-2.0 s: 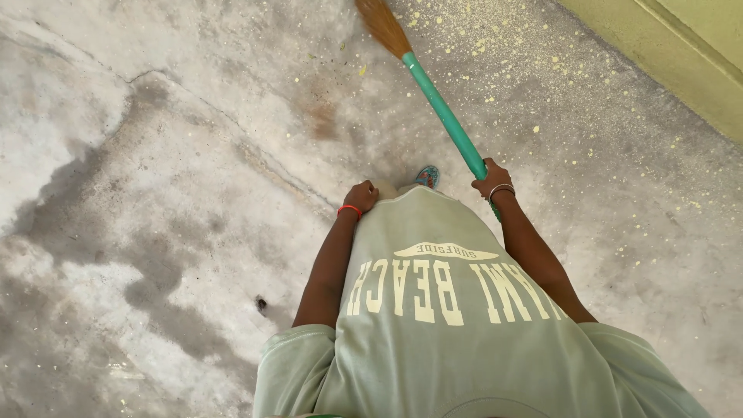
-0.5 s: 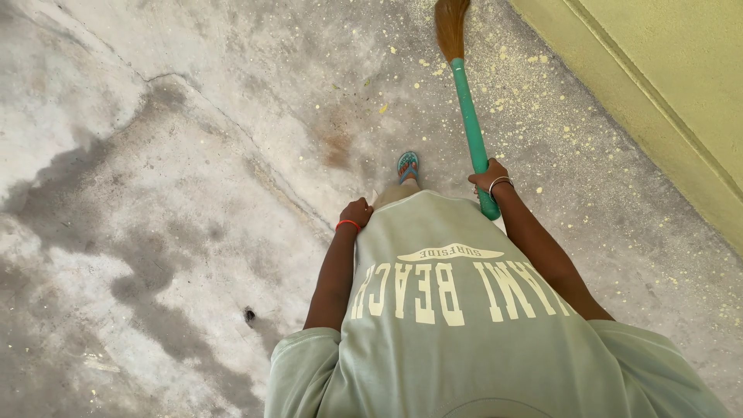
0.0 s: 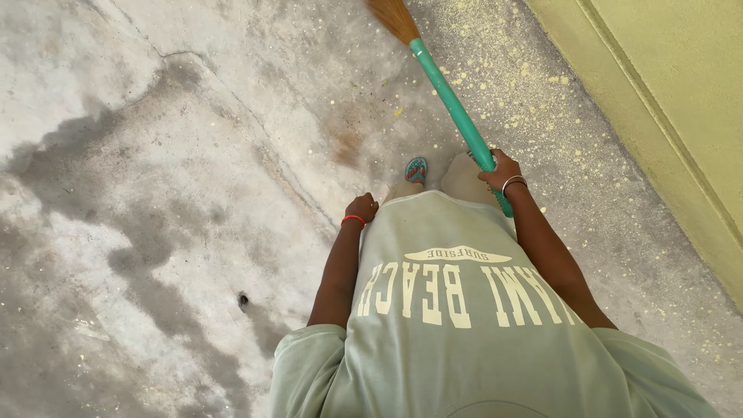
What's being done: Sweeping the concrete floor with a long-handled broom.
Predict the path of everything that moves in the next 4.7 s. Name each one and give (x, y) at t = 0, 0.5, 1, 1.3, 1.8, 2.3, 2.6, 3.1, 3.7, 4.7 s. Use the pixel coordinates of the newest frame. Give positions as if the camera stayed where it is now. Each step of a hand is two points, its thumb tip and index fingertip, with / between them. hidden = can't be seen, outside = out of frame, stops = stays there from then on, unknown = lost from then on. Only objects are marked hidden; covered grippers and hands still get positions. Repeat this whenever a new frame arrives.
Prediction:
grass broom with green handle: (434, 77) (487, 41) outside outside outside outside outside outside outside outside
left hand: (378, 200)/(372, 201) (410, 173)/(402, 175) (440, 142)/(432, 146) (451, 141)/(444, 148) (448, 123)/(443, 128) (436, 58)/(429, 67) (422, 63)/(416, 73) (423, 51)/(420, 64) outside outside
right hand: (479, 177)/(487, 153) (505, 130)/(516, 118) (549, 79)/(546, 55) (567, 44)/(571, 32) (540, 35)/(545, 24) outside outside outside outside outside

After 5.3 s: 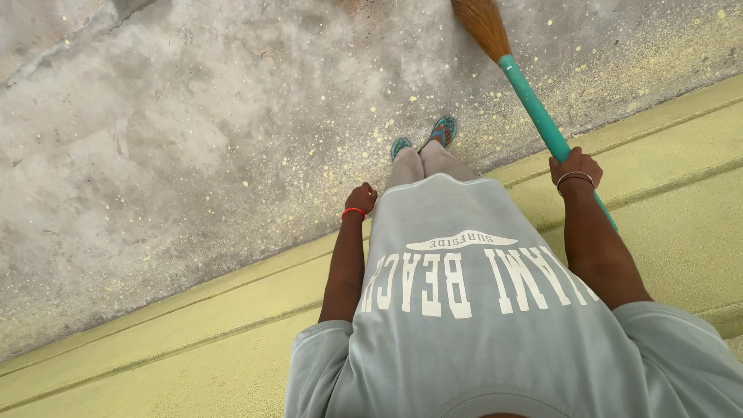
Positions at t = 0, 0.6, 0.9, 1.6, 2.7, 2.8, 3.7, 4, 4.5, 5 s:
grass broom with green handle: (525, 93) (425, 124) (447, 105) (448, 72) (508, 16) (472, 18) outside outside outside outside
left hand: (378, 189)/(372, 189) (373, 179)/(367, 179) (373, 173)/(366, 174) (376, 170)/(369, 171) (376, 167)/(372, 167) (378, 154)/(372, 154) (355, 105)/(348, 107) (352, 99)/(345, 101) (341, 91)/(337, 90) (313, 91)/(307, 92)
right hand: (550, 159)/(571, 163) (489, 156)/(503, 148) (503, 153)/(521, 149) (504, 149)/(520, 139) (514, 114)/(535, 108) (507, 116)/(526, 107) (498, 69)/(520, 67) (503, 67)/(525, 64) (446, 55)/(456, 37) (439, 26)/(456, 14)

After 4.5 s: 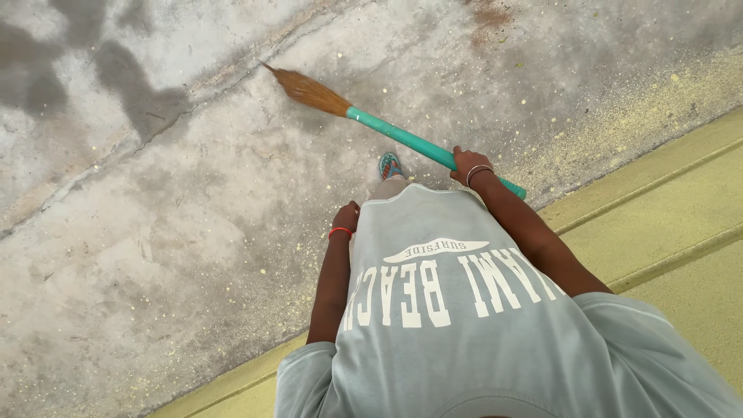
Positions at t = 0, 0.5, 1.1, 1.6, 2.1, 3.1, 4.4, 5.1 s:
grass broom with green handle: (384, 128) (381, 115) (436, 52) (338, 91) (377, 21) outside outside outside
left hand: (364, 209)/(359, 207) (339, 212)/(333, 212) (330, 211)/(325, 214) (328, 178)/(323, 178) (329, 134)/(324, 137) (309, 93)/(310, 94) (290, 63)/(285, 69) (294, 61)/(290, 70)
right hand: (453, 174)/(459, 157) (443, 149)/(456, 138) (454, 141)/(472, 136) (414, 108)/(417, 99) (442, 69)/(458, 58) (412, 29)/(423, 14) (413, 6)/(427, 8) (374, 2)/outside

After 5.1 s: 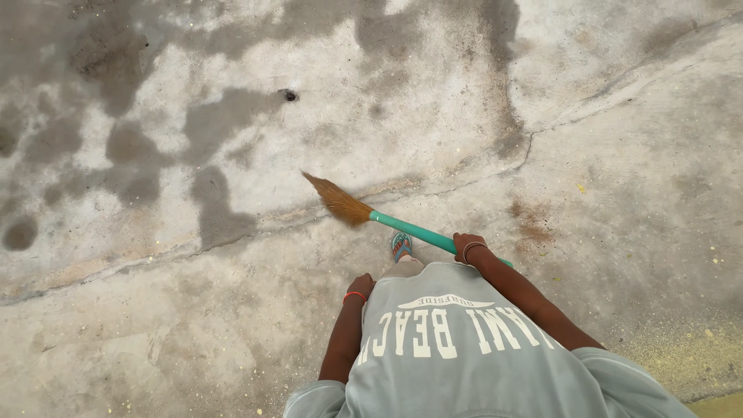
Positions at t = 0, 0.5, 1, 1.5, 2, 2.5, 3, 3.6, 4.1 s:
grass broom with green handle: (399, 225) (417, 194) (496, 171) (412, 164) (392, 168) (490, 124) (463, 104) (406, 120) (426, 108)
left hand: (379, 279)/(372, 280) (372, 262)/(366, 263) (358, 252)/(354, 254) (350, 248)/(344, 250) (352, 236)/(346, 239) (360, 194)/(354, 197) (374, 182)/(368, 185) (384, 173)/(379, 175) (386, 166)/(382, 167)
right hand: (459, 257)/(460, 243) (476, 235)/(489, 227) (494, 228)/(500, 243) (455, 232)/(474, 236) (446, 205)/(461, 199) (496, 180)/(510, 195) (494, 177)/(509, 183) (466, 155)/(469, 141) (486, 153)/(499, 152)

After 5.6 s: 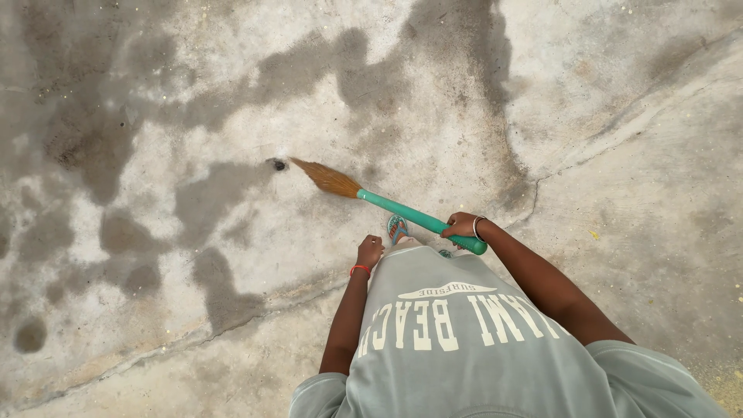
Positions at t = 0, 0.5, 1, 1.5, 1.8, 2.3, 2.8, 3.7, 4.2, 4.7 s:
grass broom with green handle: (382, 202) (377, 192) (402, 158) (344, 191) (352, 176) (381, 141) (343, 169) (440, 124) (475, 100) (395, 114)
left hand: (382, 232)/(384, 235) (429, 216)/(432, 223) (433, 209)/(430, 211) (395, 207)/(387, 214) (402, 207)/(398, 214) (411, 192)/(399, 186) (398, 179)/(396, 188) (402, 176)/(402, 179) (412, 175)/(405, 191) (408, 176)/(394, 190)
right hand: (442, 238)/(449, 233) (424, 235)/(425, 225) (419, 231)/(429, 217) (392, 226)/(391, 221) (392, 224)/(391, 220) (399, 211)/(408, 200) (392, 202)/(395, 193) (476, 179)/(491, 186) (492, 175)/(505, 187) (457, 154)/(471, 148)

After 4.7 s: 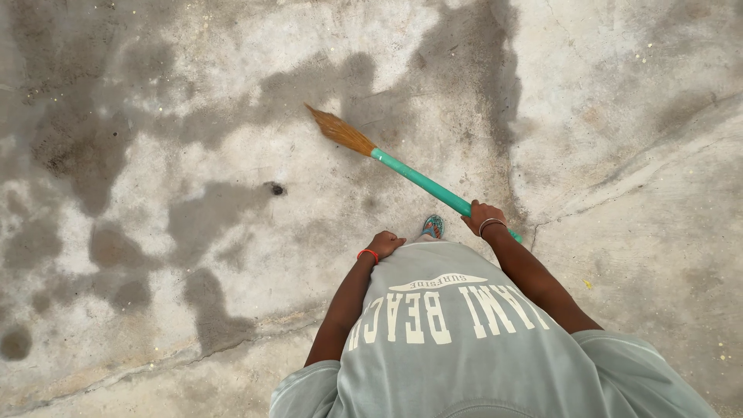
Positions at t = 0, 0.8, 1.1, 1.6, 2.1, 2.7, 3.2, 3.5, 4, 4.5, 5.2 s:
grass broom with green handle: (401, 168) (489, 151) (506, 140) (401, 123) (374, 142) (391, 100) (481, 83) (434, 70) (349, 91) (368, 67) (481, 15)
left hand: (409, 238)/(394, 251) (408, 232)/(401, 240) (409, 229)/(402, 236) (392, 200)/(385, 210) (377, 178)/(371, 189) (371, 159)/(364, 169) (363, 152)/(356, 162) (356, 150)/(348, 161) (348, 154)/(342, 166) (351, 125)/(345, 140) (365, 94)/(359, 108)
right hand: (461, 217)/(476, 211) (507, 209)/(518, 223) (502, 213)/(513, 223) (461, 182)/(477, 179) (438, 167)/(442, 157) (443, 137)/(460, 131) (477, 137)/(483, 156) (454, 140)/(468, 155) (408, 120)/(420, 113) (419, 97)/(434, 90) (482, 85)/(492, 102)

